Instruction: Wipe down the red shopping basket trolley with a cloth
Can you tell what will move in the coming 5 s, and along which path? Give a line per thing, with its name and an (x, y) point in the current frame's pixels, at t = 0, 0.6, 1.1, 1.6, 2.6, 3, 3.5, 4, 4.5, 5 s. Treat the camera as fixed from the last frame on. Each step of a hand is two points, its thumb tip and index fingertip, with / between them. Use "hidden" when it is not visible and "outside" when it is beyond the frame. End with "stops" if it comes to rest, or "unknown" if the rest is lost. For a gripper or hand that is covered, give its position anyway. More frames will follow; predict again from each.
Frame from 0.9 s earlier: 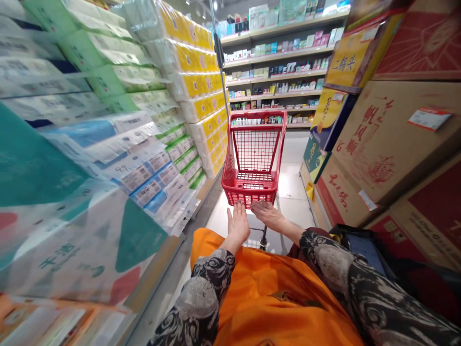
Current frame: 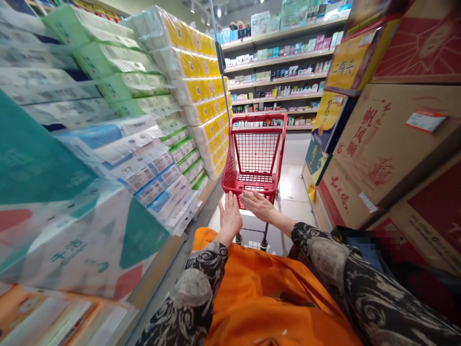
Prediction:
red shopping basket trolley: (254, 165) (254, 165) (254, 165) (254, 165) (261, 169) (267, 168) (272, 169) (273, 168) (270, 172) (263, 173)
small white cloth: hidden hidden hidden (230, 195) (290, 184) (289, 186) (288, 189) (288, 192) (293, 197) (311, 186)
left hand: (236, 215)/(235, 196) (226, 217)/(222, 198) (221, 216)/(217, 197) (226, 213)/(222, 195) (249, 208)/(250, 190) (258, 203)/(259, 190) (275, 211)/(276, 195) (270, 200)/(272, 187) (273, 201)/(269, 197) (274, 195)/(275, 183)
right hand: (251, 206)/(241, 202) (234, 204)/(226, 201) (228, 202)/(220, 198) (234, 200)/(226, 195) (293, 186)/(289, 173) (284, 197)/(281, 187) (298, 188)/(294, 183) (290, 194)/(285, 188) (297, 198)/(289, 192) (315, 187)/(307, 182)

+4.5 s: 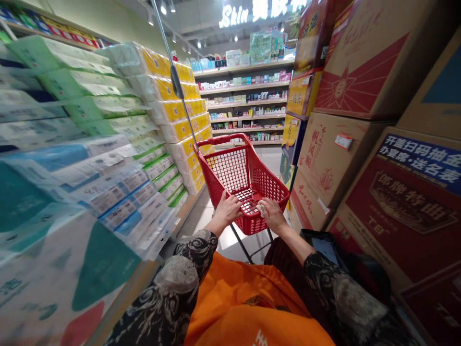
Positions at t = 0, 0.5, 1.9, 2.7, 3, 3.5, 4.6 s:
red shopping basket trolley: (241, 185) (236, 185) (225, 190) (230, 191) stops
small white cloth: (261, 207) (276, 195) (258, 193) (241, 190) (259, 190) (262, 191) (245, 187)
left hand: (243, 212)/(241, 208) (244, 206)/(246, 194) (229, 212)/(229, 190) (216, 205)/(217, 186) (210, 204)/(210, 186) (211, 204)/(211, 186) (205, 201)/(206, 183)
right hand: (263, 207)/(258, 202) (279, 196)/(273, 192) (258, 193)/(256, 187) (243, 193)/(241, 186) (258, 195)/(258, 185) (259, 194)/(258, 186) (247, 194)/(243, 187)

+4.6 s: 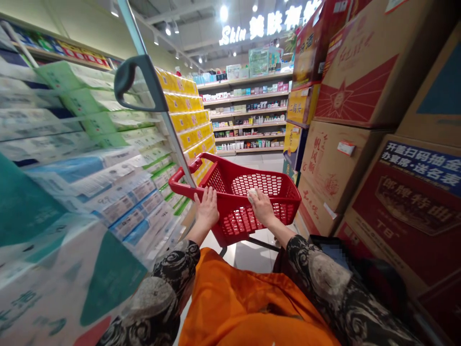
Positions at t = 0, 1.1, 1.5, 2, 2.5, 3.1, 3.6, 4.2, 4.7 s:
small white cloth: (252, 194) (244, 197) (227, 196) (227, 195) (240, 198) (247, 198) (235, 196) (221, 194) (213, 191)
left hand: (214, 209)/(215, 190) (246, 200)/(244, 193) (222, 195)/(227, 188) (227, 196)/(226, 190) (237, 199)/(238, 191) (243, 200)/(245, 192) unknown
right hand: (254, 201)/(250, 194) (249, 200)/(245, 194) (257, 204)/(254, 197) (258, 207)/(254, 198) (265, 210)/(264, 198) (268, 213)/(269, 199) (267, 211)/(268, 197) (268, 212)/(267, 198) (264, 209)/(262, 196)

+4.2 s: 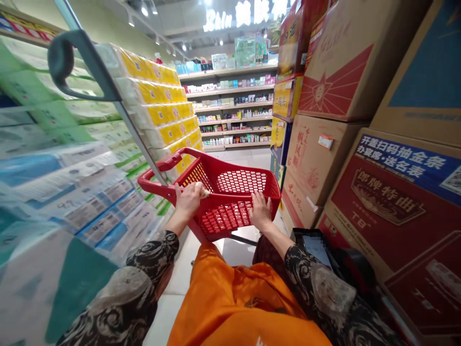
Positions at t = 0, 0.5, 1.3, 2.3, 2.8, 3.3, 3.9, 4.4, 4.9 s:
red shopping basket trolley: (220, 195) (224, 195) (218, 196) (222, 196) (226, 192) (224, 193) (220, 194) (214, 202) (216, 199)
small white cloth: (202, 191) (194, 189) (216, 195) (247, 191) (242, 191) (255, 187) hidden hidden (165, 167)
left hand: (201, 192)/(205, 185) (187, 189)/(191, 180) (215, 207)/(214, 189) (222, 209)/(218, 191) (218, 207)/(219, 189) (202, 216)/(199, 197) (169, 199)/(155, 182) (165, 191)/(150, 173) (165, 201)/(153, 183)
right hand: (252, 208)/(251, 193) (248, 205)/(246, 192) (217, 201)/(214, 189) (249, 198)/(244, 190) (246, 197)/(238, 190) (259, 193)/(252, 183) (152, 156)/(133, 146) (156, 158)/(142, 155) (169, 176)/(158, 173)

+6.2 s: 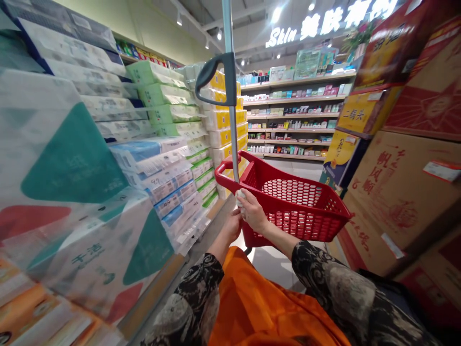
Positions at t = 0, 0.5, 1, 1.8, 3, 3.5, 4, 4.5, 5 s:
small white cloth: (240, 199) (247, 203) (241, 199) (242, 200) (278, 215) (298, 218) (323, 220) (339, 222) (319, 218)
right hand: (242, 207)/(235, 197) (250, 210)/(244, 201) (245, 207)/(236, 200) (246, 211)/(238, 202) (277, 224)/(271, 214) (298, 224)/(294, 212) (322, 228)/(317, 215) (341, 226)/(342, 212) (321, 225)/(319, 211)

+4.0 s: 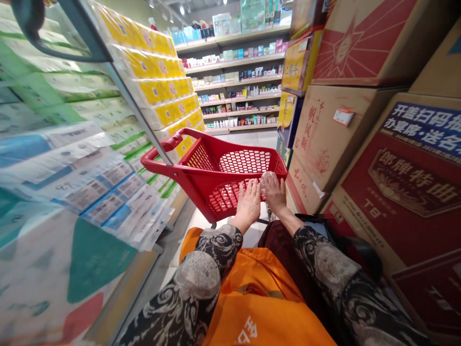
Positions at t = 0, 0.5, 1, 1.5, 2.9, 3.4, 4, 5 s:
small white cloth: (264, 183) (277, 181) (260, 182) (247, 183) (206, 179) (186, 176) (174, 177) (202, 168)
right hand: (264, 190)/(259, 179) (279, 184)/(278, 171) (262, 187)/(260, 175) (248, 191)/(245, 180) (211, 188)/(202, 178) (193, 183)/(182, 173) (183, 185)/(169, 177) (209, 180)/(199, 170)

